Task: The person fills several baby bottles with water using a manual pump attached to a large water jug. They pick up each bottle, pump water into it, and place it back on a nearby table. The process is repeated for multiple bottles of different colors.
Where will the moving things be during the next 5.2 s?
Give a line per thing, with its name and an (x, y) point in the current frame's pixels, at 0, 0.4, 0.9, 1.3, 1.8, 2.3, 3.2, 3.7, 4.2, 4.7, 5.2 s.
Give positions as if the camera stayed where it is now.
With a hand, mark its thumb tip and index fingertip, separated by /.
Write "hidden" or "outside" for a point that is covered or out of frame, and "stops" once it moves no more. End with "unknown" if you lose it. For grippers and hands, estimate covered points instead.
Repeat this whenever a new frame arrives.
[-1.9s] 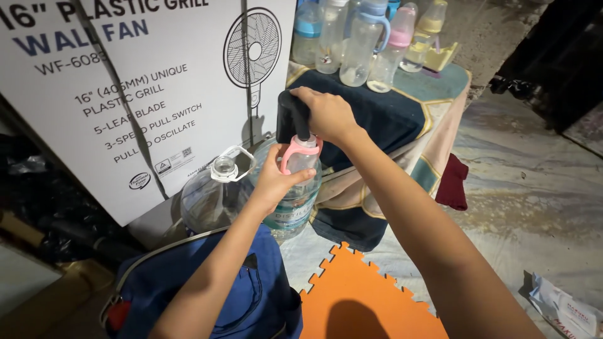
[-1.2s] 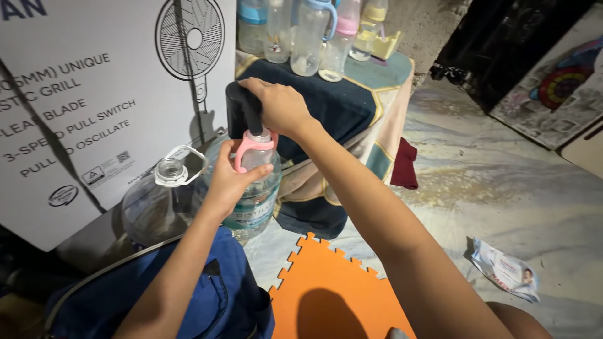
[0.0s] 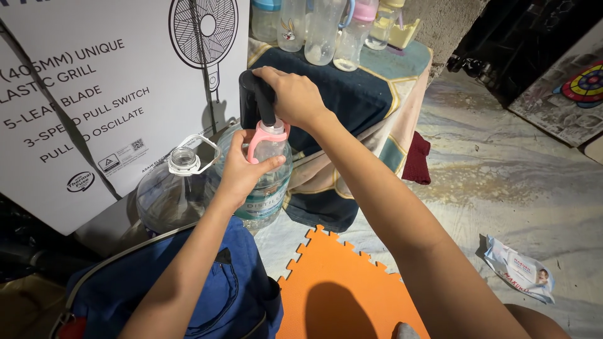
small baby bottle with pink handles: (269, 146) (271, 146) (270, 147) (270, 147) (272, 147) (294, 148) (410, 45) (445, 32) (380, 16) (357, 30) outside
pink teat ring with clear cap: hidden hidden hidden hidden hidden (311, 108) outside outside outside outside outside
black water pump: (254, 96) (256, 97) (255, 97) (255, 97) (259, 98) (237, 80) stops
left hand: (283, 160)/(261, 134) (284, 160)/(262, 134) (283, 160)/(260, 135) (283, 160)/(261, 135) (285, 160)/(263, 136) (304, 165)/(284, 139) (413, 64)/(402, 46) (441, 47)/(433, 25) (380, 36)/outside (353, 45)/(346, 19) (327, 43)/(325, 40)
right hand: (272, 98)/(257, 72) (271, 99)/(258, 72) (268, 100)/(256, 72) (269, 100)/(258, 72) (271, 102)/(262, 74) (287, 93)/(294, 92) outside/(456, 6) outside outside outside outside

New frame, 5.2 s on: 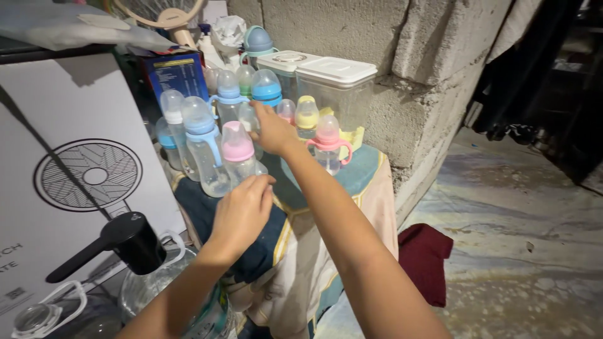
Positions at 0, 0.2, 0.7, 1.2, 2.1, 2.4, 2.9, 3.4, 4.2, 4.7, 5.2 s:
black water pump: (132, 242) (132, 242) (132, 242) (132, 242) (149, 243) (143, 249) (144, 255) (147, 253) (144, 254) (139, 256) (140, 259)
small clear baby bottle with blue print: (251, 130) (261, 138) (282, 196) (164, 302) (94, 330) (91, 328) (99, 332) (93, 335) (95, 332) (91, 333) (110, 330)
white teat ring with clear cap: (248, 115) (259, 124) (286, 169) (89, 313) hidden hidden hidden hidden hidden hidden hidden
left hand: (268, 189)/(269, 184) (258, 196)/(256, 188) (306, 194)/(281, 168) (271, 267)/(255, 225) (176, 303)/(187, 264) (171, 306)/(190, 271) (172, 311)/(191, 276) (171, 317)/(191, 279) (178, 316)/(199, 280) (173, 320)/(194, 279) (178, 322)/(195, 283)
right hand: (250, 135)/(252, 103) (257, 136)/(265, 104) (283, 155)/(297, 136) (236, 190)/(247, 183) (177, 243)/(195, 217) (183, 241)/(183, 217) (185, 245)/(184, 221) (189, 244)/(185, 220) (191, 242)/(186, 219) (184, 244)/(182, 221) (184, 248)/(182, 223)

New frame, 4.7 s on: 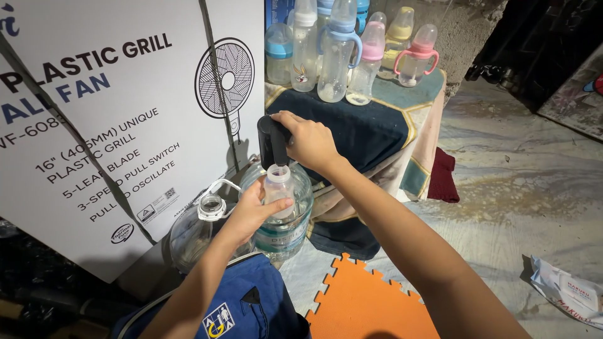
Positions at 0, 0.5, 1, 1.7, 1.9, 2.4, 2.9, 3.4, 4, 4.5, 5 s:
black water pump: (272, 139) (271, 143) (271, 144) (272, 144) (272, 145) (271, 146) (270, 147) (269, 147) (279, 146) (277, 113) (277, 113)
small clear baby bottle with blue print: (279, 192) (277, 196) (278, 195) (280, 199) (279, 199) (278, 200) (278, 202) (277, 202) (279, 198) (329, 161) (398, 118)
white teat ring with clear cap: hidden hidden hidden hidden hidden hidden hidden hidden hidden (336, 124) (413, 81)
left hand: (291, 202)/(284, 176) (287, 208)/(281, 182) (291, 208)/(282, 185) (292, 212)/(282, 187) (293, 213)/(282, 188) (291, 214)/(281, 189) (292, 214)/(282, 190) (291, 215)/(280, 190) (296, 209)/(283, 187) (347, 174)/(331, 151) (419, 127)/(406, 95)
right hand: (279, 141)/(275, 118) (279, 145)/(274, 121) (278, 144)/(273, 121) (277, 146)/(272, 121) (278, 146)/(271, 121) (277, 145)/(270, 121) (276, 146)/(270, 122) (275, 148)/(269, 123) (282, 154)/(274, 120) (328, 136)/(322, 118) (407, 77)/(425, 78)

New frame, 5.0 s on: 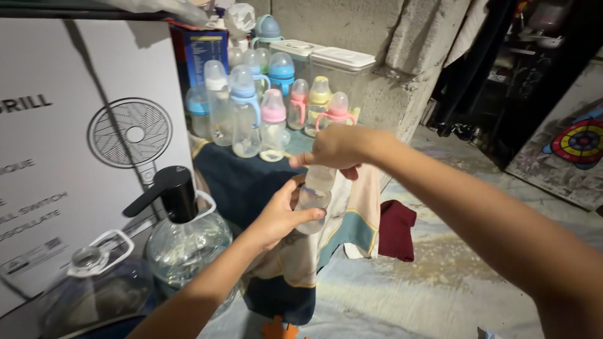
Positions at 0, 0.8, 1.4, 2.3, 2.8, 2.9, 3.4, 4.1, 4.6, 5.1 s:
small clear baby bottle with blue print: (314, 202) (335, 156) (309, 135) (292, 136) (284, 137) stops
white teat ring with clear cap: (322, 170) (343, 125) (308, 108) (294, 111) (286, 113) stops
baby bottle with light pink collar: (272, 125) (272, 125) (272, 125) (293, 120) (320, 131) (320, 126) (240, 105) (240, 91) stops
small baby bottle with white collar: hidden hidden hidden (264, 151) (253, 147) (266, 153) (245, 157) (243, 153) (243, 146) (265, 159)
left hand: (322, 215)/(319, 182) (346, 168)/(334, 137) (317, 150)/(299, 120) (270, 167)/(269, 150) (270, 161)/(273, 143) (268, 163)/(271, 139) (245, 145)/(230, 125) (261, 145)/(237, 125) (260, 142)/(240, 129) (238, 80)/(236, 82)
right hand: (310, 169)/(335, 168) (327, 128)/(350, 128) (300, 122)/(321, 102) (285, 126)/(291, 84) (310, 135)/(319, 93) (309, 128)/(321, 88) (245, 116)/(239, 86) (231, 106)/(237, 77) (251, 125)/(241, 108) (261, 124)/(259, 120)

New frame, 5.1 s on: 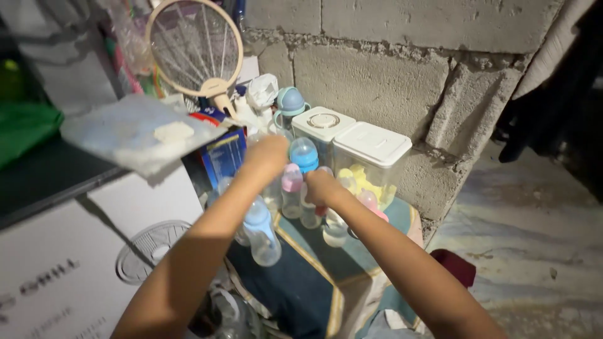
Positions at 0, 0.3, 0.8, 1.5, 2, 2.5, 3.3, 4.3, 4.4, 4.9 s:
small baby bottle with white collar: (312, 206) (312, 232) stops
tall clear baby bottle with white collar: hidden hidden hidden (273, 153) (325, 201) (294, 254) (279, 178) hidden hidden hidden
tall baby bottle with light blue handles: (261, 231) (261, 231) (261, 231) (261, 231) (261, 231) (252, 292) (268, 250) (261, 235) stops
tall baby bottle with light blue handles: (271, 193) (271, 193) (271, 193) (271, 193) (271, 193) (271, 193) (271, 193) (287, 151) (303, 151) (308, 260)
left hand: (284, 155)/(282, 154) (268, 121)/(268, 120) (266, 116)/(268, 110) (299, 98)/(277, 105) (309, 166)/(307, 168) (242, 298)/(257, 268) (271, 250)/(278, 225) (288, 227)/(282, 197) (268, 206)/(267, 186) (259, 208)/(264, 193)
right hand: (310, 199)/(307, 192) (307, 190)/(312, 175) (315, 177)/(315, 167) (291, 121)/(299, 114) (341, 159)/(324, 164) (292, 256)/(294, 219) (293, 198)/(282, 186) (300, 148)/(300, 116) (313, 143)/(320, 112) (313, 247)/(320, 220)

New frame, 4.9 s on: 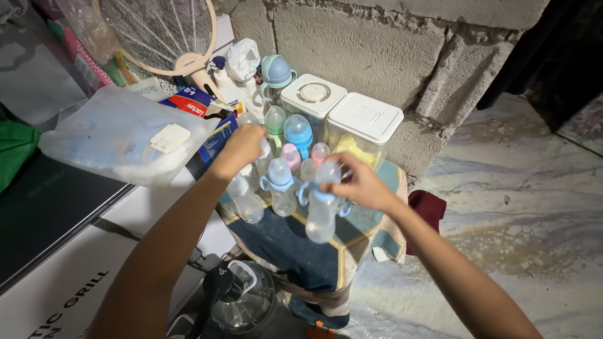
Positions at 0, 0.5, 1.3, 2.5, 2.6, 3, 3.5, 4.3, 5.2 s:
tall baby bottle with light blue handles: (281, 186) (281, 186) (252, 170) (257, 167) (258, 170) (257, 171) (257, 171) (259, 155) (238, 138)
tall baby bottle with light blue handles: (323, 201) (317, 202) (305, 203) stops
wide baby bottle with bright blue handles: (299, 136) (299, 136) (289, 130) (354, 179) (349, 200) (333, 213) (338, 217) stops
tall clear baby bottle with white collar: hidden hidden hidden hidden hidden hidden hidden (223, 79) (264, 178)
left hand: (262, 152)/(266, 137) (291, 154)/(287, 136) (269, 163)/(265, 144) (256, 162)/(260, 140) (253, 164)/(259, 140) (224, 162)/(229, 155) (230, 132)/(232, 130) (188, 53)/(196, 50) (270, 161)/(274, 155)
right hand: (326, 188)/(330, 163) (310, 201)/(314, 173) (282, 139)/(297, 108) (355, 181)/(367, 128) (348, 203)/(358, 153) (328, 225)/(337, 180) (294, 169)/(300, 145) (253, 156)/(258, 128) (328, 138)/(326, 134)

